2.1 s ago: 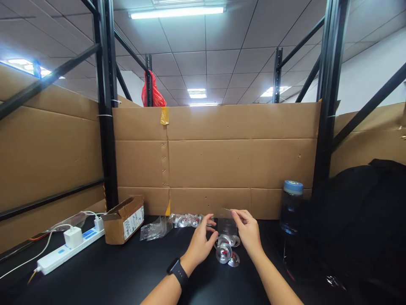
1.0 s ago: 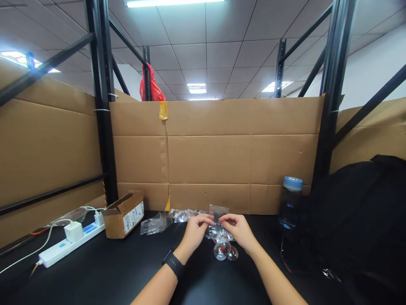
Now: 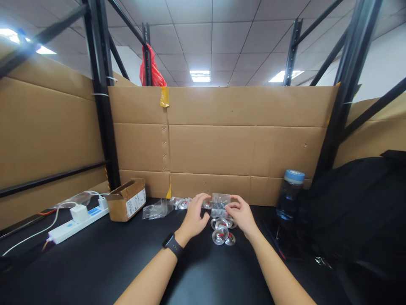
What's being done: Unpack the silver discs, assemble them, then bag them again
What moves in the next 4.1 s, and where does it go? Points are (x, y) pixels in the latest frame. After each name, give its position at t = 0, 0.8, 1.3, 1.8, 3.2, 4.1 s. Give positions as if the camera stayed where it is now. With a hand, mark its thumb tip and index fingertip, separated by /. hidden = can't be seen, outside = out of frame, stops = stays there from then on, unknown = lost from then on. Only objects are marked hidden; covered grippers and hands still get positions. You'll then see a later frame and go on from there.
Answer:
clear plastic bag: (220, 205) (179, 194) (161, 206) hidden hidden hidden
clear plastic bag: hidden (206, 204) (206, 204) (206, 204) (213, 207) (226, 212)
silver disc with red part: hidden (206, 204) (206, 204) (206, 204) (213, 207) (227, 209)
left hand: (206, 214)/(212, 198) (180, 195)/(182, 194) (157, 204)/(156, 201) (166, 195)/(162, 193) (205, 212)/(212, 197) (212, 225)/(221, 221)
right hand: (224, 207)/(228, 198) (224, 206)/(226, 200) (226, 206)/(227, 200) (224, 209)/(225, 202) (220, 214)/(221, 202) (231, 202)/(228, 209)

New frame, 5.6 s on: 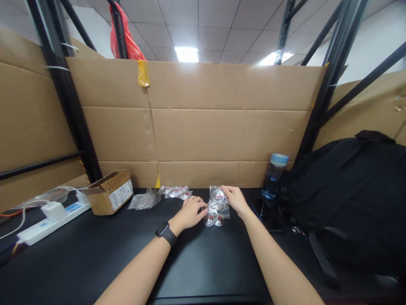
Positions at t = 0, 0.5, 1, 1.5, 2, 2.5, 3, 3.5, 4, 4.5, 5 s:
clear plastic bag: (219, 201) (217, 199) (216, 199) (218, 193) (212, 201) (205, 195) (207, 191) (196, 185) (150, 196) hidden hidden
silver disc with red part: (219, 196) (218, 197) (217, 197) (215, 219) stops
left hand: (207, 210)/(209, 210) (205, 206)/(210, 207) (207, 211)/(209, 204) (206, 212)/(209, 206) (206, 199)/(204, 191) (202, 192)/(204, 196) (194, 196)/(198, 184) (193, 191)/(198, 190) (142, 189)/(141, 186) (163, 185)/(162, 182) (187, 204)/(192, 196)
right hand: (222, 186)/(222, 197) (221, 187)/(217, 191) (221, 187)/(218, 190) (225, 183)/(221, 186) (217, 187)/(215, 192) (209, 200)/(209, 190) (214, 192)/(214, 185) (214, 188)/(212, 187) (213, 190)/(212, 188) (212, 191)/(211, 189) (211, 193)/(209, 191)

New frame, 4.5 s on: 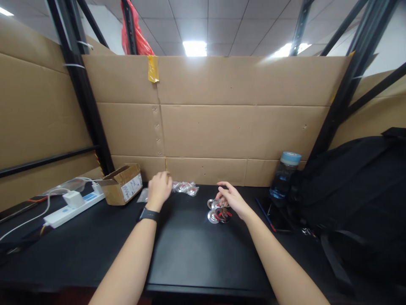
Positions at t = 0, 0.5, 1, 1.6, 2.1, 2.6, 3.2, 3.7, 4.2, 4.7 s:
clear plastic bag: (192, 189) (195, 193) (198, 200) (196, 203) (197, 201) (212, 201) (219, 198) (223, 192) (225, 190) (214, 192)
silver disc with red part: (192, 189) (195, 193) (196, 200) (195, 203) (196, 201) (211, 202) (219, 199) (225, 203) (229, 209) (229, 209)
left hand: (171, 179)/(170, 177) (193, 199)/(199, 191) (194, 203)/(201, 196) (194, 205)/(196, 200) (192, 203)/(197, 199) (207, 195)/(211, 195) (214, 209)/(214, 189) (214, 210)/(215, 191) (212, 196)/(210, 185) (212, 196)/(210, 193)
right hand: (219, 188)/(217, 186) (218, 190)/(216, 187) (215, 194)/(214, 193) (212, 198)/(212, 200) (213, 198)/(212, 198) (213, 197)/(211, 194) (223, 191)/(221, 193) (227, 184)/(226, 186) (231, 179)/(230, 181) (217, 197)/(219, 183)

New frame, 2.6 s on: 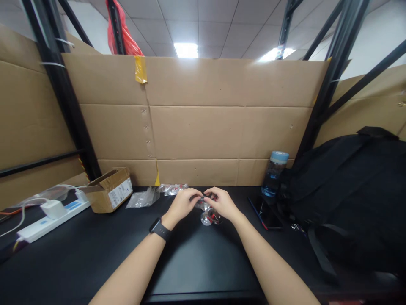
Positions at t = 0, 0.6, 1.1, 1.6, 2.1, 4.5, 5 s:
clear plastic bag: (203, 203) (210, 200) (214, 194) (216, 192) (206, 194) hidden hidden
silver disc with red part: (203, 204) (211, 201) (217, 204) (221, 210) stops
left hand: (200, 197)/(203, 197) (207, 211)/(206, 191) (207, 212)/(208, 192) (205, 198)/(203, 187) (204, 198)/(202, 195) (184, 198)/(177, 188) (184, 197)/(176, 188)
right hand: (205, 199)/(204, 196) (215, 192)/(214, 194) (219, 185)/(218, 187) (222, 180)/(222, 182) (209, 198)/(211, 185) unknown

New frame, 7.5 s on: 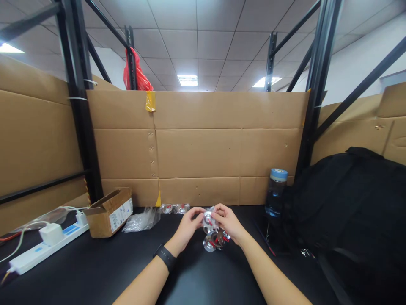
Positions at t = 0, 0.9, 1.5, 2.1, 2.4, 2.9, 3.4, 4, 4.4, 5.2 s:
clear plastic bag: (210, 219) (209, 220) (210, 219) (214, 216) (212, 208) (209, 207) (208, 209) (207, 209) (207, 208) (208, 200)
silver disc with red part: (209, 219) (209, 223) (210, 221) (216, 224) (216, 226) (216, 226) hidden hidden hidden hidden
left hand: (205, 215)/(205, 213) (207, 218)/(207, 210) (205, 213)/(207, 212) (210, 224)/(210, 215) (210, 220)/(208, 210) (202, 211)/(196, 200) (203, 213)/(203, 203) (204, 214)/(205, 208) (205, 214)/(205, 210) (209, 222)/(209, 202)
right hand: (212, 214)/(214, 214) (211, 219)/(213, 220) (217, 216)/(217, 219) (218, 208)/(219, 210) (218, 205)/(218, 208) (211, 214)/(214, 204) (214, 210)/(219, 207) (210, 219)/(210, 207) (211, 217)/(211, 209) (215, 205)/(205, 206)

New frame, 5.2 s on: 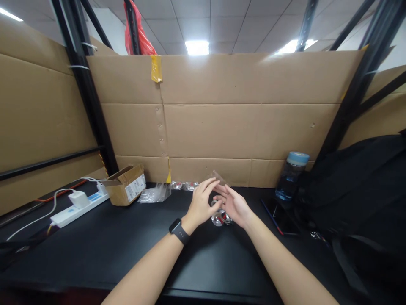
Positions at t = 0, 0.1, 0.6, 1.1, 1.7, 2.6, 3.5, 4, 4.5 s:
clear plastic bag: (219, 180) (217, 182) (202, 184) (156, 193) hidden hidden hidden hidden hidden
clear bag with silver disc: (190, 186) (190, 186) (190, 186) (190, 186) (190, 186) (190, 186) (196, 196) (193, 201) (212, 196)
left hand: (219, 201)/(221, 182) (216, 198)/(218, 181) (201, 185)/(207, 184) (147, 185)/(147, 187) (203, 195)/(204, 186) (201, 195)/(199, 187) (192, 204)/(199, 200) (189, 209)/(197, 203) (210, 194)/(210, 188)
right hand: (226, 185)/(215, 185) (225, 186)/(213, 187) (222, 188)/(215, 192) (220, 189)/(214, 194) (219, 190)/(213, 196) (215, 195)/(210, 201) (215, 197)/(211, 200) (214, 200)/(212, 201) (218, 207)/(215, 189)

